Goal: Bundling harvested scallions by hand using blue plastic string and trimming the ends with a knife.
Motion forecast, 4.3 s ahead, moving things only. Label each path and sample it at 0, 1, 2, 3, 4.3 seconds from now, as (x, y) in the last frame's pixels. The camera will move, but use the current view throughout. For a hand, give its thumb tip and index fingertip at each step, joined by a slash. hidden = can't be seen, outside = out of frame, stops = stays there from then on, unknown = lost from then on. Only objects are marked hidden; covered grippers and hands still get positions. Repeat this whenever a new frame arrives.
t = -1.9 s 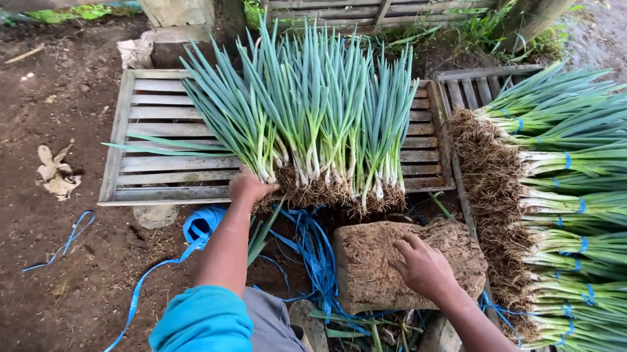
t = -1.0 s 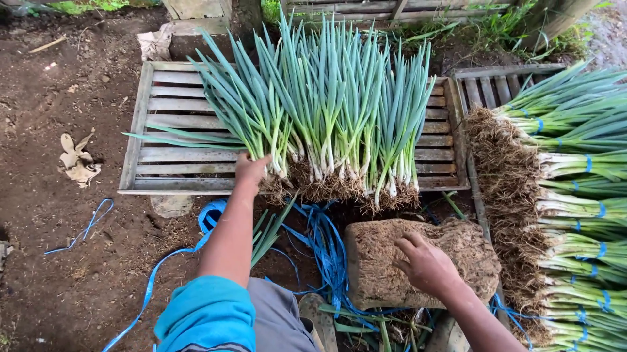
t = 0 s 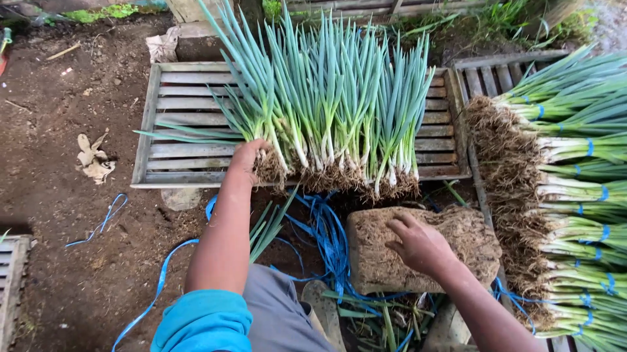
handful of scallions: (255, 103) (297, 151) (400, 192) (426, 161) (438, 162)
left hand: (271, 145)/(249, 144) (338, 207)/(333, 190) (394, 239)/(384, 225) (430, 243)/(413, 204) (434, 251)/(418, 209)
right hand: (386, 245)/(386, 227) (403, 238)/(404, 219) (429, 247)/(426, 238) (433, 257)/(439, 221) (437, 238)/(436, 227)

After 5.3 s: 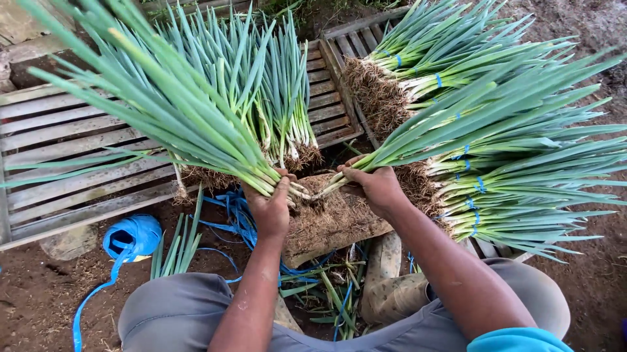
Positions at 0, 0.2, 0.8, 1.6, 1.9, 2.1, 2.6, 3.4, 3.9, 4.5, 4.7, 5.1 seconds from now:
handful of scallions: (201, 132) (151, 144) (198, 113) (156, 119) (160, 115) (162, 114) (165, 118) (221, 117) (279, 131) (163, 120) (166, 116) (157, 117)
bunch of scallions with roots: (436, 132) (444, 152) (372, 216) (356, 207) (350, 212) (347, 203) (351, 209) (389, 194) (389, 194) (389, 194) hidden hidden
left hand: (285, 181)/(259, 165) (246, 172)/(214, 163) (232, 180)/(212, 148) (215, 163)/(172, 142) (210, 160)/(167, 144) (213, 162)/(172, 142) (216, 167)/(190, 141) (261, 175)/(247, 145) (304, 205)/(290, 177) (202, 164)/(186, 158) (202, 163)/(189, 160) (200, 165)/(186, 156)
right hand: (341, 169)/(345, 166) (369, 162)/(373, 160) (325, 220)/(331, 205) (316, 206)/(316, 196) (308, 203)/(310, 195) (307, 204)/(307, 195) (312, 209)/(314, 199) (332, 195)/(318, 173) (298, 179)/(286, 180) (311, 199)/(312, 191) (300, 206)/(302, 195) (310, 215)/(313, 202)

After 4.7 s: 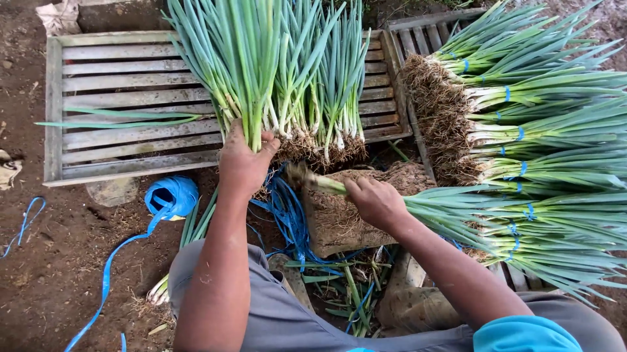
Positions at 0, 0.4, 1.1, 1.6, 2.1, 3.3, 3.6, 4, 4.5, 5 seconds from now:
handful of scallions: (250, 83) (243, 82) (240, 85) (247, 89) (247, 86) (249, 92) (249, 94) (251, 98) (250, 96) (258, 92)
bunch of scallions with roots: hidden hidden hidden (410, 202) (415, 200) (404, 195) (411, 199) (414, 196) (418, 199) (444, 188)
left hand: (275, 137)/(260, 131) (273, 139)/(260, 127) (275, 137)/(261, 127) (278, 139)/(264, 125) (274, 141)/(262, 126) (279, 137)/(267, 130) (276, 135)/(265, 129) (280, 140)/(269, 128) stops
right hand: (347, 196)/(350, 186) (354, 207)/(358, 195) (355, 209)/(354, 205) (356, 215)/(361, 192) (356, 198)/(354, 190) (351, 191)/(348, 183) (358, 201)/(358, 197) (367, 197)/(367, 195) (363, 215)/(359, 197) (401, 203)/(395, 185)

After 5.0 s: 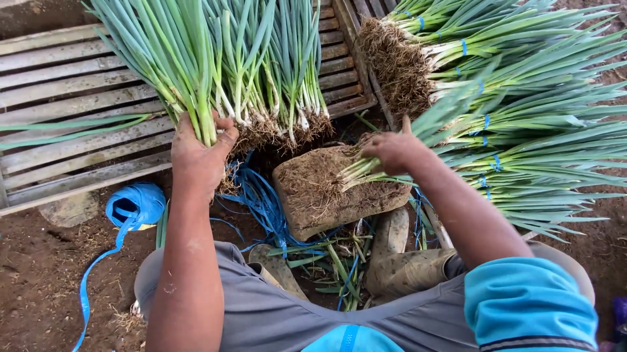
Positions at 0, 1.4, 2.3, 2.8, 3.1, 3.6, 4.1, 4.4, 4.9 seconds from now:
handful of scallions: (188, 78) (300, 92) (333, 110) (326, 101) (309, 96) (296, 93) (258, 92) (304, 93) (315, 99)
bunch of scallions with roots: (407, 152) (373, 161) stops
small bunch of scallions: hidden hidden hidden hidden (376, 117) (385, 113) (400, 123) (395, 118) (388, 129)
left hand: (227, 123)/(215, 117) (295, 141)/(304, 146) (331, 158)/(326, 161) (327, 156)/(328, 151) (322, 153)/(324, 147) (318, 152)/(319, 144) (308, 141)/(305, 140) (323, 164)/(320, 144) (322, 158)/(321, 153)
right hand: (370, 174)/(362, 156) (359, 183)/(359, 180) (330, 169)/(334, 159) (328, 174)/(332, 161) (327, 167)/(332, 152) (327, 165)/(327, 154) (323, 173)/(325, 160) (326, 166)/(328, 153) (322, 172)/(326, 157)

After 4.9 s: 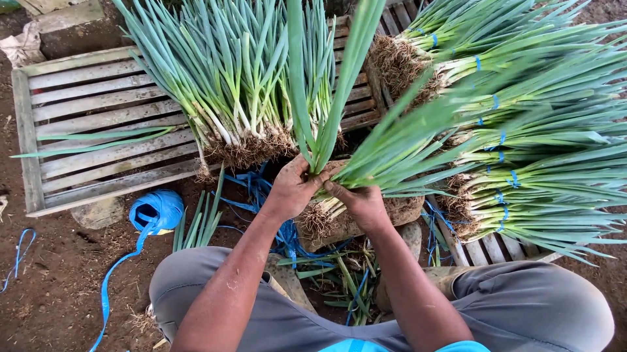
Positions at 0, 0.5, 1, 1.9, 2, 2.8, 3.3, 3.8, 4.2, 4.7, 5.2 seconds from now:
handful of scallions: (321, 117) (225, 110) (126, 142) (131, 140) (132, 138) (266, 123) (270, 118) (307, 121) (330, 139) (302, 123) (212, 48)
bunch of scallions with roots: (380, 181) (380, 181) (380, 181) (380, 181) (380, 181) (380, 181) (380, 181) (392, 175) (394, 174) (377, 172) (381, 168)
small bunch of scallions: (392, 147) (404, 176) (427, 166) (393, 162) (390, 165) (447, 185) (448, 191) hidden hidden hidden hidden
left hand: (327, 174)/(326, 168) (264, 141)/(277, 153) (164, 137)/(187, 147) (179, 136)/(194, 141) (181, 137)/(196, 141) (294, 151)/(306, 162) (287, 152)/(291, 158) (310, 155)/(305, 156) (325, 171)/(317, 165) (294, 143)/(287, 128) (226, 59)/(195, 49)
right hand: (327, 187)/(331, 173) (324, 189)/(330, 185) (361, 168)/(364, 169) (337, 161)/(339, 171) (333, 162)/(342, 173) (393, 190)/(399, 193) (399, 187)/(401, 189) (371, 185)/(383, 191) (365, 185)/(375, 190) (366, 184)/(373, 190) (381, 187)/(385, 193)

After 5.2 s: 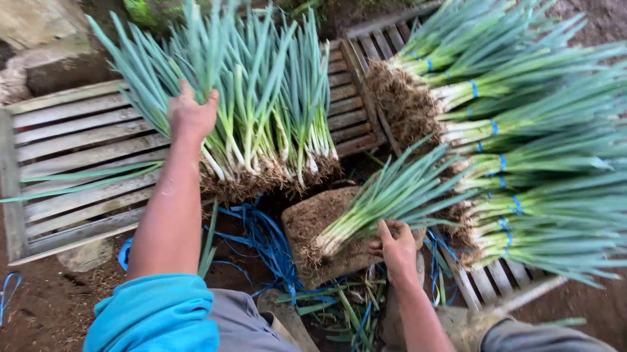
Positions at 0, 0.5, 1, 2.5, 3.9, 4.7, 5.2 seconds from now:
handful of scallions: (201, 83) (203, 111) stops
bunch of scallions with roots: (380, 200) (387, 205) (384, 199) (263, 142) (397, 233) (362, 223) (369, 228)
left hand: (215, 96)/(183, 85) (390, 243)/(350, 207) (375, 251)/(350, 218) (335, 193)/(317, 178) (306, 225)/(270, 169) (240, 183)/(222, 168) (249, 185)/(231, 169)
right hand: (381, 221)/(385, 225) (379, 228)/(376, 237) (408, 235)/(373, 223) (330, 248)/(336, 212) (358, 245)/(350, 228) (346, 239)/(339, 213) (347, 242)/(345, 217)

